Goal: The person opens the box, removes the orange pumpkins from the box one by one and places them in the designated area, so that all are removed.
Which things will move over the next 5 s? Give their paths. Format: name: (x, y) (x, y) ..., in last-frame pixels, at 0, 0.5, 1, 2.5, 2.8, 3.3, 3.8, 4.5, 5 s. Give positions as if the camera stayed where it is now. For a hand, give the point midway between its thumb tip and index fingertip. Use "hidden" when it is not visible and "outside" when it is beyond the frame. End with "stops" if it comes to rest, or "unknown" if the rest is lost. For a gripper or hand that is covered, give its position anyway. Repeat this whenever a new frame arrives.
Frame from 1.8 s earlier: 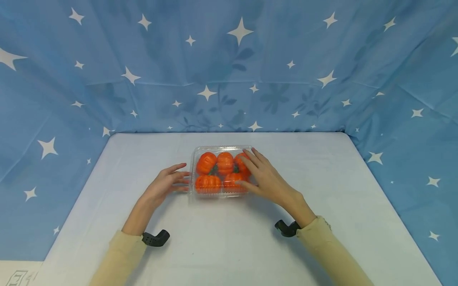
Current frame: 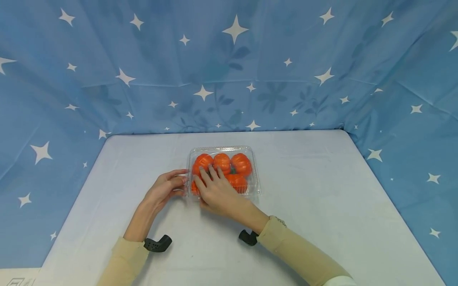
right hand: (200, 187) (200, 186) (198, 182) (214, 188) (222, 188) (235, 188) (246, 182) (248, 183) (252, 185)

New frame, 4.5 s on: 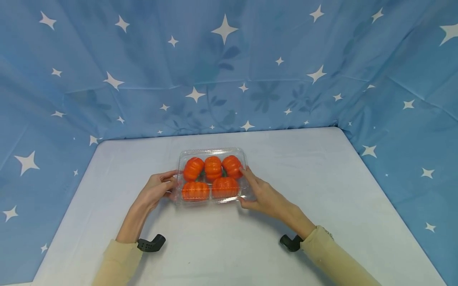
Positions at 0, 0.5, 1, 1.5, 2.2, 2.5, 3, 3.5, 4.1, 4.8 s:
clear plastic clamshell box: (213, 176) (213, 176) (210, 175) (209, 176) (207, 175) (207, 176) (204, 179) (204, 182) stops
left hand: (180, 176) (181, 176) (179, 177) (179, 179) (177, 182) (175, 183) (172, 186) (170, 190) (170, 189) (171, 185)
right hand: (243, 186) (247, 187) (246, 181) (247, 159) (243, 135) (240, 131) (237, 132) (237, 139) (236, 147) (238, 148)

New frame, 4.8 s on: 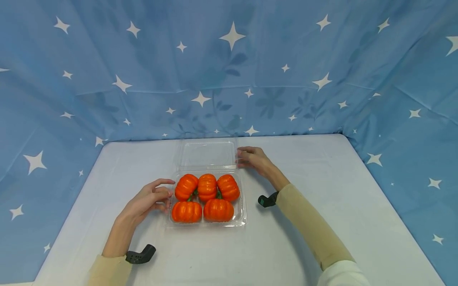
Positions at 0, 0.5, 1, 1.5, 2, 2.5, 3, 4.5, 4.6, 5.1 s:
small orange pumpkin: (228, 188) (228, 188) (228, 188) (228, 187) (228, 187) (228, 187) (229, 187) (231, 182) (231, 182) (235, 178)
right hand: (242, 152) (250, 150) (234, 178) (229, 189) (229, 189) (229, 189) (229, 189) (236, 183) (237, 183) (241, 179)

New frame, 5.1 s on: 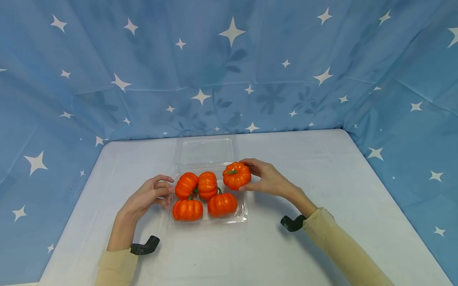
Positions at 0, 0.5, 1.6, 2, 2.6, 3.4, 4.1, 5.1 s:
small orange pumpkin: (237, 176) (243, 169) (263, 156) (267, 154) stops
right hand: (243, 176) (251, 169) (272, 156) (275, 155) (279, 153) (282, 153) (283, 157) (246, 178)

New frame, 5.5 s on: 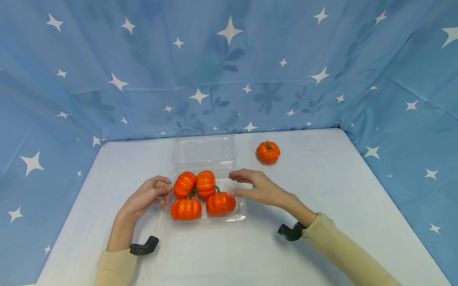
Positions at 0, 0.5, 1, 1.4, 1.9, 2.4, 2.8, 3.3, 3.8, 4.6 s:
small orange pumpkin: (221, 204) (221, 204) (221, 204) (220, 204) (220, 205) (220, 205) (221, 205) (221, 204) (224, 198) (236, 187)
right hand: (233, 185) (225, 198) (222, 199) (224, 206) (222, 205) (225, 202) (226, 205) (226, 204) (229, 197) (242, 187)

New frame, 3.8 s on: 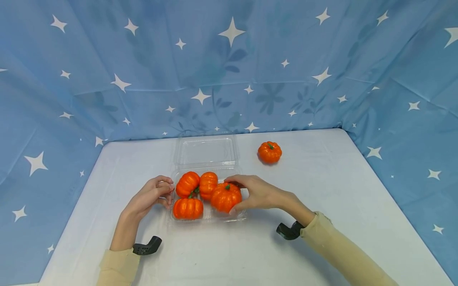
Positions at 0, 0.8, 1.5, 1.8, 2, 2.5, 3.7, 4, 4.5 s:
small orange pumpkin: (226, 198) (238, 187) (254, 177) (262, 175) (266, 174) (280, 175) (295, 159) (294, 156) (293, 152)
right hand: (231, 198) (244, 187) (260, 178) (267, 176) (272, 175) (287, 175) (302, 158) (301, 155) (299, 152)

